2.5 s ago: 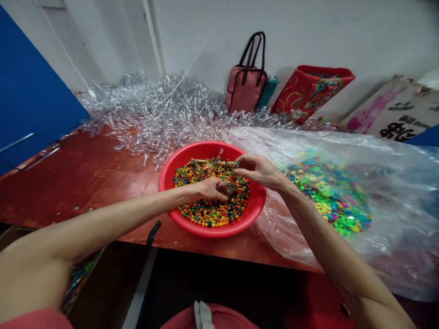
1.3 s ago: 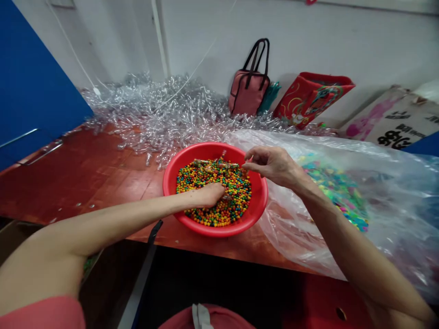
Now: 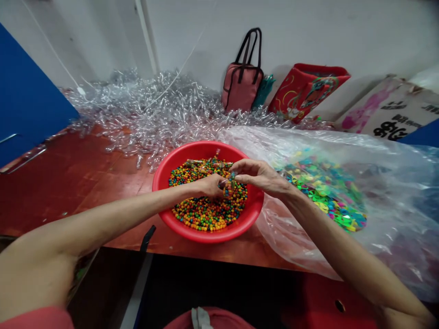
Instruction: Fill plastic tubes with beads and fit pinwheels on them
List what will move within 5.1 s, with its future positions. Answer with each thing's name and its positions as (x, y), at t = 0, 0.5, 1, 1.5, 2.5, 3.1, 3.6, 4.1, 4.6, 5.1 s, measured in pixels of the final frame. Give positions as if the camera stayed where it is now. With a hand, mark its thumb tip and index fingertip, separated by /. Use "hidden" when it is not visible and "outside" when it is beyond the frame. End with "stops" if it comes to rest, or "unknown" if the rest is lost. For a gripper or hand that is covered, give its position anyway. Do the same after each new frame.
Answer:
clear tube of beads: (231, 181) (236, 173) (234, 168) (232, 165) hidden hidden hidden hidden hidden hidden
left hand: (224, 196)/(225, 197) (229, 190)/(228, 187) (213, 175)/(211, 173) (231, 191)/(231, 189) (216, 159)/(225, 167) (200, 178)/(202, 174) (211, 179)/(211, 179) (199, 188)/(199, 191) (210, 182)/(213, 177) (202, 176)/(202, 170)
right hand: (235, 179)/(229, 172) (237, 168)/(235, 163) (236, 170)/(234, 168) (234, 165)/(232, 164) (212, 179)/(209, 175) (204, 210)/(202, 214) (209, 212)/(205, 216) (214, 218)/(209, 222) (218, 206)/(216, 211) (200, 207)/(201, 213)

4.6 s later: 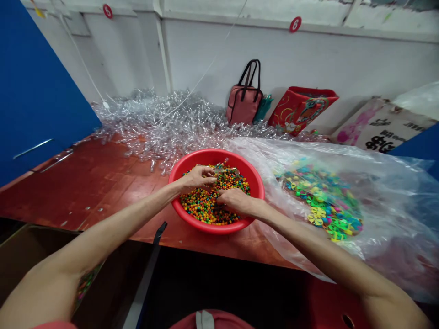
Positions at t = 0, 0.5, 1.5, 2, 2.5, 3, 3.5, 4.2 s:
clear tube of beads: hidden hidden (189, 162) (178, 160) stops
left hand: (218, 182)/(220, 179) (212, 176)/(211, 172) (202, 164)/(200, 162) (191, 156)/(188, 155) stops
right hand: (224, 205)/(222, 210) (208, 206)/(208, 212) (208, 202)/(207, 206) (235, 208)/(233, 213) (194, 201)/(196, 198) (198, 181)/(202, 179) (202, 173)/(203, 173) (212, 180)/(209, 178)

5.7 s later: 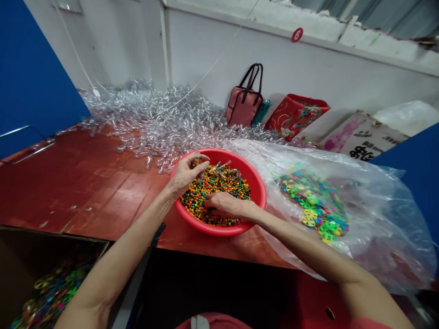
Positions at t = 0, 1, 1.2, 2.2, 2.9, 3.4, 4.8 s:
pink pinwheel with green cap: hidden hidden hidden (288, 197) (281, 224) (283, 221) (264, 248)
clear tube of beads: (194, 164) (204, 170) (213, 168) (267, 217) (262, 237) (274, 247) (251, 266)
left hand: (211, 163)/(208, 161) (210, 155)/(214, 156) (223, 167)/(222, 159) (273, 225)/(269, 211) (269, 242)/(269, 235) (275, 251)/(276, 238) (255, 270)/(253, 263)
right hand: (210, 211)/(210, 214) (290, 187)/(287, 190) (302, 197)/(299, 199) (298, 202)/(295, 195) (279, 238)/(266, 236) (293, 251)/(279, 217) (264, 271)/(270, 249)

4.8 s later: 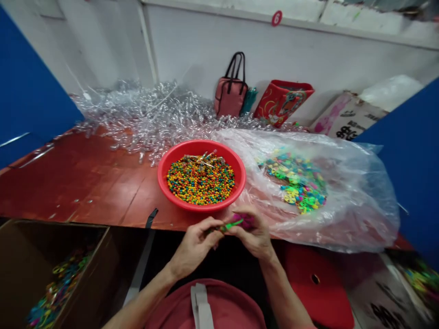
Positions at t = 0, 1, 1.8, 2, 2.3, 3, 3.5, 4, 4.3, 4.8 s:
pink pinwheel with green cap: (243, 221) (140, 173) stops
yellow pinwheel with blue cap: hidden hidden (284, 186) (277, 175) (239, 166) (237, 176) (238, 176) (240, 181) (237, 176) (240, 184)
clear tube of beads: (219, 229) (126, 183) stops
clear tube of beads: hidden hidden (180, 158) (196, 171) (220, 187) (223, 195) (224, 198) (224, 199) (225, 203) (229, 211)
left hand: (224, 232)/(226, 230) (191, 165)/(185, 156) (195, 157)/(192, 153) (211, 168)/(206, 165) (225, 188)/(229, 188) (228, 195)/(233, 193) (229, 194)/(231, 197) (234, 197)/(231, 197) (226, 192)/(234, 204) (233, 202)/(240, 212)
right hand: (228, 231)/(232, 213) (282, 189)/(282, 188) (280, 181)/(278, 182) (271, 177)/(266, 176) (235, 173)/(227, 172) (230, 183)/(226, 183) (232, 183)/(227, 186) (228, 187)/(224, 185) (227, 188)/(221, 182) (233, 195)/(221, 188)

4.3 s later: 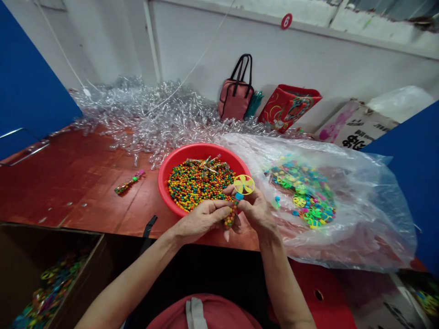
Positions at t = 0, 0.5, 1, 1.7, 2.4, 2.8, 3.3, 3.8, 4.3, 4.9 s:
yellow pinwheel with blue cap: (244, 186) (247, 195) (240, 213) (141, 183) (141, 179) stops
green pinwheel with blue cap: hidden hidden hidden hidden (289, 196) (252, 172) (240, 187) (237, 189) (269, 210) (217, 205)
clear tube of beads: (230, 216) (236, 226) (231, 232) (125, 189) stops
clear tube of beads: hidden hidden hidden hidden (211, 168) (224, 192) (226, 204) (226, 202) (245, 221) (203, 215)
left hand: (236, 207)/(242, 219) (243, 220)/(249, 229) (239, 231)/(240, 234) (141, 182)/(137, 175) (217, 177)/(215, 177) (229, 193)/(230, 194) (233, 210)/(231, 209) (240, 207)/(233, 205) (255, 229)/(245, 223) (211, 216)/(210, 210)
right hand: (235, 201)/(227, 192) (244, 211)/(229, 200) (242, 232)/(233, 222) (277, 202)/(269, 203) (282, 197)/(280, 193) (245, 180)/(243, 175) (233, 196)/(228, 196) (234, 199)/(234, 198) (264, 227)/(260, 222) (281, 209)/(278, 204)

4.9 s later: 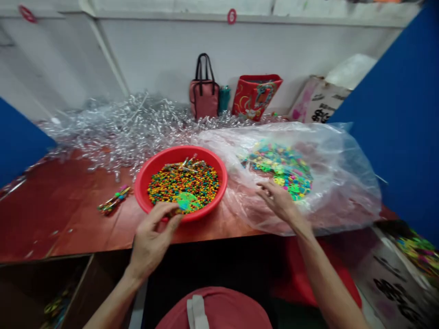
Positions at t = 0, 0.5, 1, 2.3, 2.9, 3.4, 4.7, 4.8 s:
orange pinwheel with blue cap: hidden hidden (274, 181) (209, 177) (219, 189) (213, 192) (226, 212) (231, 217)
clear tube of beads: (170, 214) (133, 221) stops
clear tube of beads: hidden hidden (200, 165) (199, 196) (204, 212) (201, 209) (213, 229) (218, 237)
left hand: (180, 213)/(180, 208) (170, 177)/(170, 170) (210, 167)/(207, 168) (202, 198)/(203, 186) (206, 210)/(215, 200) (211, 212)/(210, 210) (220, 225)/(226, 235) (223, 228)/(228, 239)
right hand: (255, 192)/(253, 189) (273, 189)/(275, 190) (267, 183)/(273, 184) (205, 187)/(214, 180) (209, 198)/(206, 199) (204, 200)/(204, 199) (215, 224)/(214, 215) (220, 229)/(218, 221)

